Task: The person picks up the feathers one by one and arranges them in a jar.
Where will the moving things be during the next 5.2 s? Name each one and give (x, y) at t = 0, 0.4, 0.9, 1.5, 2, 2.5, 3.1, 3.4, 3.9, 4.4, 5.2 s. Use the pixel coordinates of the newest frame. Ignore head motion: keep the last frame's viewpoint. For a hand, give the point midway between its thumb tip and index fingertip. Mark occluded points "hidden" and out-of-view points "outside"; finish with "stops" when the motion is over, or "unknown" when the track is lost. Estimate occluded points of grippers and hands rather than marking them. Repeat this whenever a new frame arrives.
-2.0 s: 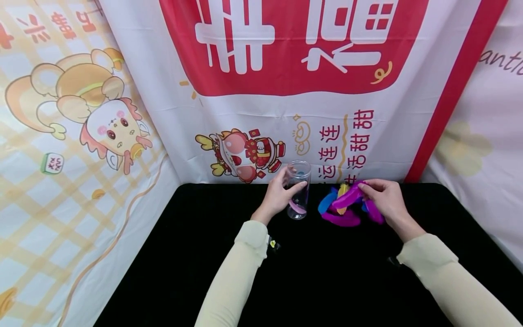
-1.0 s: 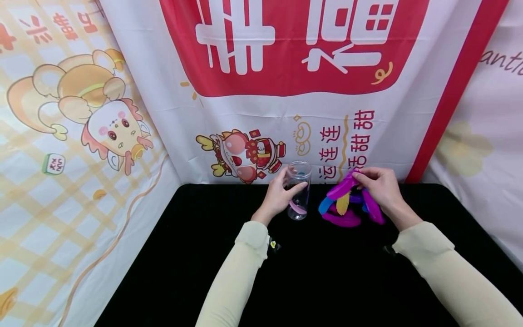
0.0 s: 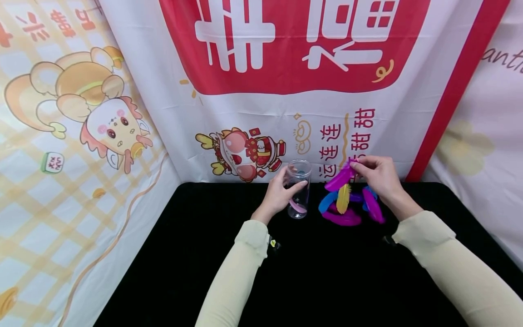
magenta feather: (339, 178) (338, 176) (335, 171) (331, 166) (327, 164) (325, 162) (321, 158) (317, 156) (313, 157) (309, 162) (303, 168)
right hand: (347, 163) (345, 160) (343, 156) (338, 151) (334, 149) (330, 148) (329, 144) (325, 141) (319, 142) (312, 150) (303, 155)

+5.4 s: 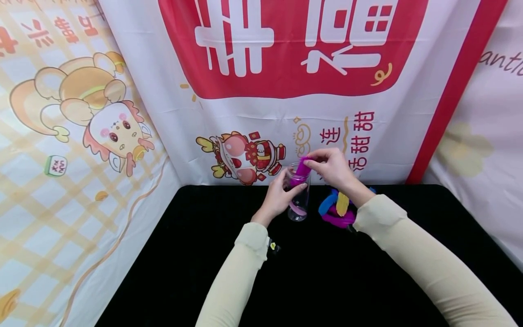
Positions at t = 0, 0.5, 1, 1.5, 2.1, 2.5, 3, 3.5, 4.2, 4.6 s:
magenta feather: (301, 174) (301, 180) (301, 204) stops
right hand: (300, 160) (298, 164) (300, 166) (311, 166) (326, 170) (335, 172) (344, 175) (352, 179) (361, 184) (365, 187)

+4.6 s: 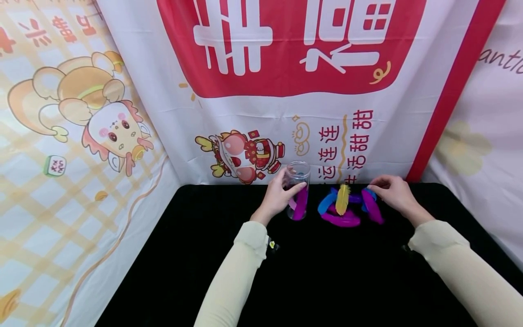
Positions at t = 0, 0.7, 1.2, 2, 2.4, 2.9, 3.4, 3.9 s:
right hand: (364, 185) (368, 188) (371, 194) (369, 200) stops

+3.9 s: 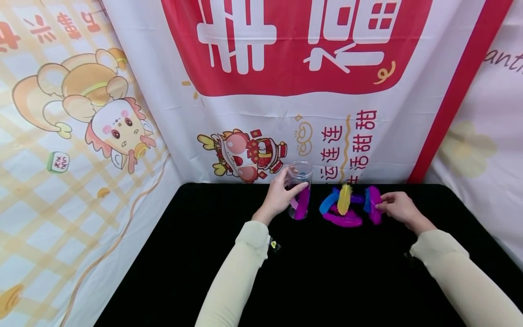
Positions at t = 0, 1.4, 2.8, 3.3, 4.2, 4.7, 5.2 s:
magenta feather: (375, 205) (370, 199) (365, 193) (361, 188) (357, 180) (353, 174) (351, 172)
right hand: (372, 204) (366, 197) (361, 189) (358, 184) (353, 177) (350, 171) (348, 169)

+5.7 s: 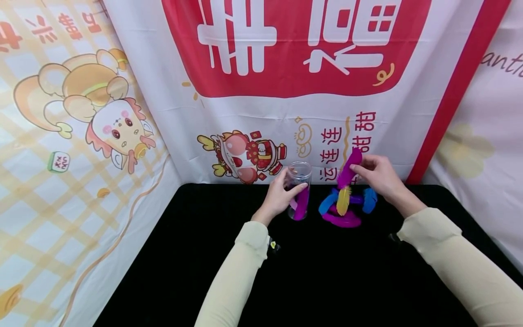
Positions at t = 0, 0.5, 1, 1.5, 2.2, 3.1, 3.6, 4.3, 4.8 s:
magenta feather: (349, 169) (346, 165) (342, 160) (337, 157) (325, 151) (317, 151) (311, 156) (308, 165) (306, 166)
right hand: (346, 165) (343, 161) (338, 156) (334, 154) (322, 148) (314, 149) (308, 153) (305, 164) (302, 165)

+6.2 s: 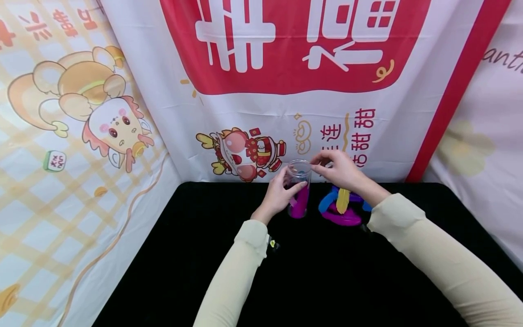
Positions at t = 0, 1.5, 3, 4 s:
right hand: (307, 166) (339, 187) (358, 216) (350, 215)

